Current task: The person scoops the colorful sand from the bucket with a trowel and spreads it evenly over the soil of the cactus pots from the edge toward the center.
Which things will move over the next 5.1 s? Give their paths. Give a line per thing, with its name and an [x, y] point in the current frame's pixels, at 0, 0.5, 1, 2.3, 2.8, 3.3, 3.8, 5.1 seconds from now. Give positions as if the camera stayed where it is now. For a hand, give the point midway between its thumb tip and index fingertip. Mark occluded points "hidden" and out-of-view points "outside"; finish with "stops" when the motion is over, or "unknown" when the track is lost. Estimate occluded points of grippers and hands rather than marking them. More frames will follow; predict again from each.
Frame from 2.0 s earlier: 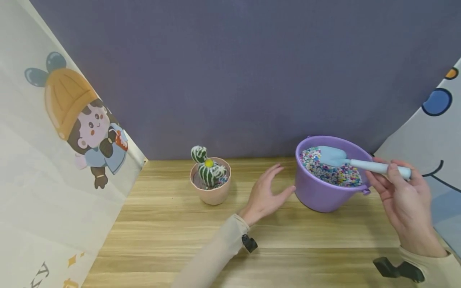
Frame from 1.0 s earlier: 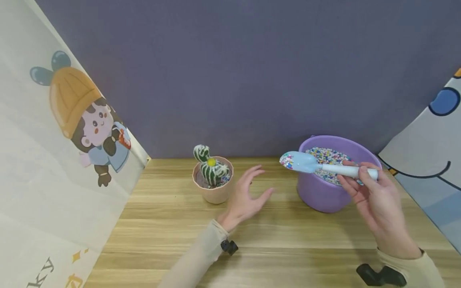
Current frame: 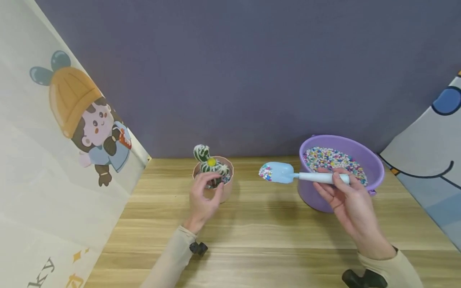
light blue trowel: [302, 176] [286, 179] [271, 180] [249, 178] stops
left hand: [222, 180] [205, 175] [207, 177] [210, 177] [211, 178] stops
right hand: [338, 174] [319, 176] [300, 175] [267, 172] [265, 171] [265, 172] [267, 171] [263, 170]

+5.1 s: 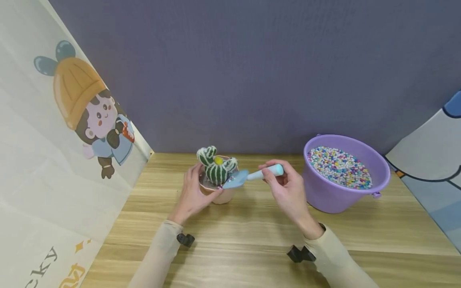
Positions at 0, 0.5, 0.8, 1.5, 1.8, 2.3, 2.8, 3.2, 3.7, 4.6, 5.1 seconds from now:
light blue trowel: [251, 176] [254, 174] [259, 172] [270, 173] [277, 171] [296, 172] [332, 165] [353, 164] [366, 166] [370, 173] [389, 174]
left hand: [213, 177] [215, 177] [215, 177] [216, 176] [217, 175] [202, 168] [231, 186] [269, 194] [296, 184] [321, 167] [321, 167]
right hand: [267, 169] [268, 165] [274, 163] [288, 166] [298, 166] [320, 172] [362, 164] [390, 163] [405, 164] [404, 168] [420, 166]

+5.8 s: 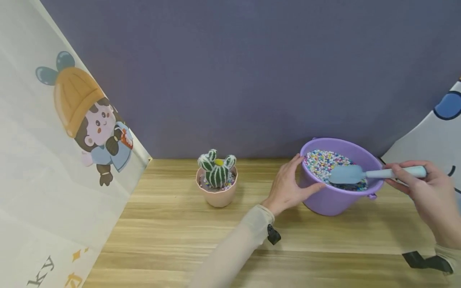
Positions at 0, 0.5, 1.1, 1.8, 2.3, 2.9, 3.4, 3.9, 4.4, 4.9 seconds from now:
light blue trowel: [373, 174] [349, 167] [351, 167] [355, 166] [359, 165] [351, 165] [342, 167] [326, 171] [312, 172] [297, 175]
right hand: [401, 167] [375, 162] [385, 163] [394, 165] [398, 164] [390, 164] [381, 167] [363, 171] [347, 171] [330, 173]

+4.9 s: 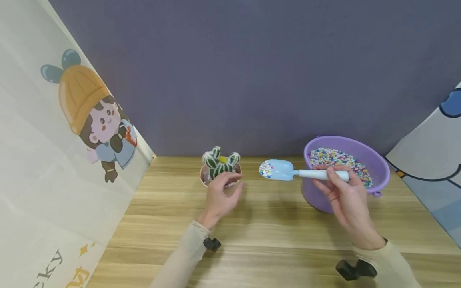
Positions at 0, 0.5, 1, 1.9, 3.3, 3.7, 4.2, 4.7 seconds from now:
light blue trowel: [302, 173] [287, 177] [272, 178] [262, 177] [255, 174] stops
left hand: [244, 181] [215, 180] [205, 175] [211, 173] [214, 180] [217, 176] stops
right hand: [335, 171] [316, 173] [296, 171] [282, 169] [269, 164] [268, 163] stops

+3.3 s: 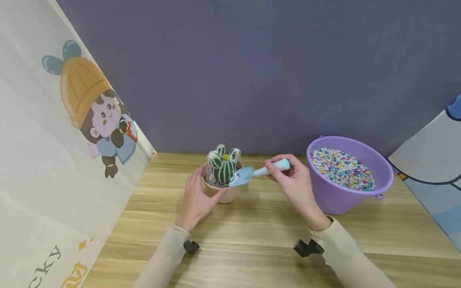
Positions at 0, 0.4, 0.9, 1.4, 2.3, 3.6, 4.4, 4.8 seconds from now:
light blue trowel: [257, 173] [257, 173] [254, 174] [256, 174] [287, 166] [340, 148] [358, 147] [359, 150]
left hand: [215, 178] [219, 174] [218, 177] [220, 177] [223, 176] [284, 171] [309, 166] [319, 163]
right hand: [272, 164] [271, 163] [267, 164] [269, 163] [312, 156] [374, 139] [393, 137] [394, 137]

